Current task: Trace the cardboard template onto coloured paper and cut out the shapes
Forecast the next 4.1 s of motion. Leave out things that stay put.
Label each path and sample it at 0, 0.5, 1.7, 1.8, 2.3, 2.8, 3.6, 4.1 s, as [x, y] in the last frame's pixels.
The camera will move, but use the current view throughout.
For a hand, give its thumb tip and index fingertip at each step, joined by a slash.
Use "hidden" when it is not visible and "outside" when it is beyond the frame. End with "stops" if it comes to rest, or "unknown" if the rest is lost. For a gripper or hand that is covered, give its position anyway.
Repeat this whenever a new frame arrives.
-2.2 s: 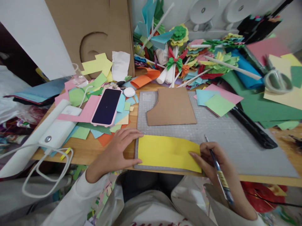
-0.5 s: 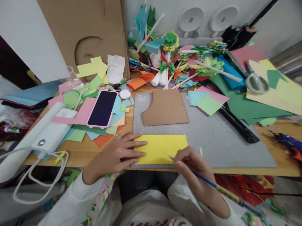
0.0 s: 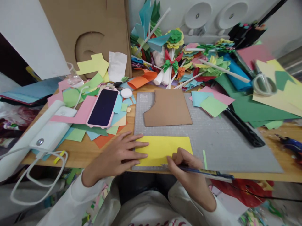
yellow paper strip: [163, 151] [163, 151] [160, 152] [165, 149] [193, 131] [195, 131] [197, 129] [197, 128]
brown cardboard template: [170, 108] [170, 108] [170, 108] [170, 108] [173, 102] [174, 102] stops
blue pen: [201, 171] [199, 179] [208, 172] [218, 175] [255, 169] [254, 163] [255, 166] [257, 168]
left hand: [138, 160]/[149, 158] [138, 159]/[149, 158] [138, 146]/[142, 140] [140, 139]/[142, 139] [160, 114]/[161, 107] [166, 109]/[164, 90] [164, 115]/[166, 96] [161, 120]/[164, 101]
right hand: [169, 157]/[183, 170] [169, 159]/[180, 174] [183, 149]/[186, 152] [197, 145]/[194, 142] [220, 141]/[218, 143] [223, 139]/[221, 144] [225, 140]/[221, 143] [224, 140]/[220, 140]

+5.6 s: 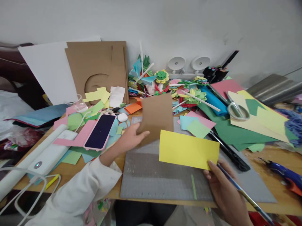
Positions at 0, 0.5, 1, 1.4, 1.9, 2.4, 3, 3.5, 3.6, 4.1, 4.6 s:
yellow paper strip: [188, 150] [167, 145] [164, 145] [161, 146] [164, 143] [166, 145] stops
brown cardboard template: [157, 117] [134, 148] [139, 152] [147, 151] [154, 149] stops
blue pen: [242, 191] [204, 167] [184, 162] [173, 155] [172, 154] [172, 154] [172, 154] [193, 136] [186, 133] [182, 135] [181, 136]
left hand: [149, 131]/[146, 124] [123, 147]/[125, 138] [127, 151]/[127, 141] [147, 168]/[152, 137] [161, 166]/[159, 133] stops
right hand: [209, 164]/[209, 160] [182, 150]/[184, 148] [172, 150]/[168, 141] [163, 149]/[159, 136] [164, 147]/[161, 136] [165, 146]/[160, 134] [166, 146]/[161, 135] [169, 125]/[169, 128] [165, 127]/[168, 131] [166, 134]/[173, 137] [165, 134]/[171, 137]

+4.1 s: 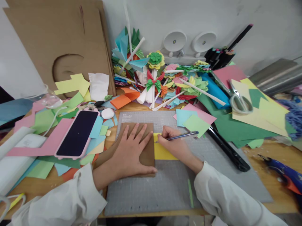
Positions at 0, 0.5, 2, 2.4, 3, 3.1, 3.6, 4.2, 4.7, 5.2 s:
brown cardboard template: [147, 155] [147, 155] [131, 142] [138, 153] [153, 177] [158, 173] [162, 167] [159, 167] stops
blue pen: [179, 136] [178, 137] [201, 129] [199, 127] [179, 144] [179, 143] [178, 145] [181, 131] [149, 120] [147, 123]
right hand: [160, 136]/[168, 140] [158, 134]/[166, 139] [177, 119]/[187, 128] [187, 117]/[184, 115] [162, 139]/[164, 140] [162, 138]/[164, 139] [164, 137]/[164, 139] [163, 122]/[159, 123] [131, 128]/[139, 128] [134, 130]/[139, 130]

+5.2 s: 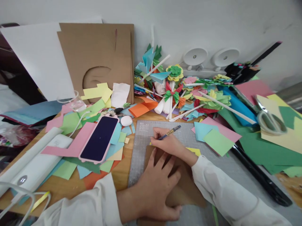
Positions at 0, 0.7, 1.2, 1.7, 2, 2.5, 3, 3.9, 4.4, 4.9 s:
yellow paper strip: [194, 151] [194, 151] [194, 151] [194, 151] [194, 151] [194, 151] [194, 151] [194, 151] [194, 151] [172, 165]
brown cardboard template: [185, 186] [185, 186] [185, 186] [157, 179] [141, 175] [151, 171] [150, 169] [150, 168] [144, 162] [106, 157]
blue pen: [168, 134] [187, 135] [209, 136] [255, 146] [234, 147] [207, 147] [201, 147] [199, 147] [204, 153] [189, 168]
right hand: [153, 140]/[160, 140] [171, 142]/[178, 143] [184, 136]/[195, 139] [220, 128]/[233, 141] [201, 134]/[212, 144] [181, 143]/[192, 149] [180, 144]/[190, 149] [179, 143]/[188, 149] [184, 138]/[186, 140] [176, 147]/[177, 153]

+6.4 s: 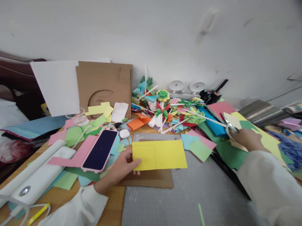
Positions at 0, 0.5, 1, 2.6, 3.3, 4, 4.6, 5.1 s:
yellow paper strip: [159, 155] [154, 155] [152, 153] [152, 146] [151, 145] [151, 145] [155, 149] [155, 151]
white-handled scissors: [232, 129] [245, 121] [180, 160] [165, 175] [165, 174] [164, 172] stops
left hand: [144, 159]/[142, 154] [142, 166]/[144, 162] [140, 161]/[141, 153] [147, 161]/[144, 167] [147, 160]/[145, 167] [146, 159]/[143, 165] [149, 162]/[145, 159] [151, 164]/[146, 162]
right hand: [227, 128]/[239, 137] [245, 124]/[243, 128] [185, 166]/[173, 174] [173, 183]/[163, 195] [174, 182]/[164, 194] [165, 183]/[164, 191] [164, 181]/[162, 191] [165, 178]/[162, 190]

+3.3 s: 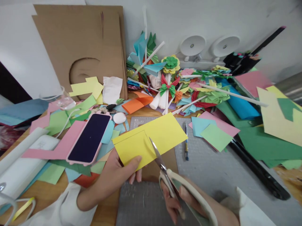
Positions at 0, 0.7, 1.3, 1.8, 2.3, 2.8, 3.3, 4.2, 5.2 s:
yellow paper strip: [150, 140] [150, 140] [155, 145] [155, 148] [156, 151] [152, 152] [149, 157] [156, 157] [127, 124]
white-handled scissors: [170, 180] [168, 177] [169, 177] [170, 177] [170, 178] [169, 176] [169, 176] [187, 161] [170, 184]
left hand: [145, 157]/[141, 164] [143, 155]/[140, 162] [147, 159]/[143, 151] [150, 162]/[144, 156] [153, 164]/[147, 162] [155, 166]/[150, 167] [132, 143]/[139, 150] [152, 169]/[147, 181] [121, 131]/[119, 140]
right hand: [183, 190]/[167, 197] [169, 189]/[168, 194] [169, 188]/[165, 194] [170, 183]/[164, 194] [169, 184]/[161, 194] [166, 184]/[160, 190] [166, 185]/[167, 193] [172, 170]/[173, 180] [183, 204]/[172, 210]

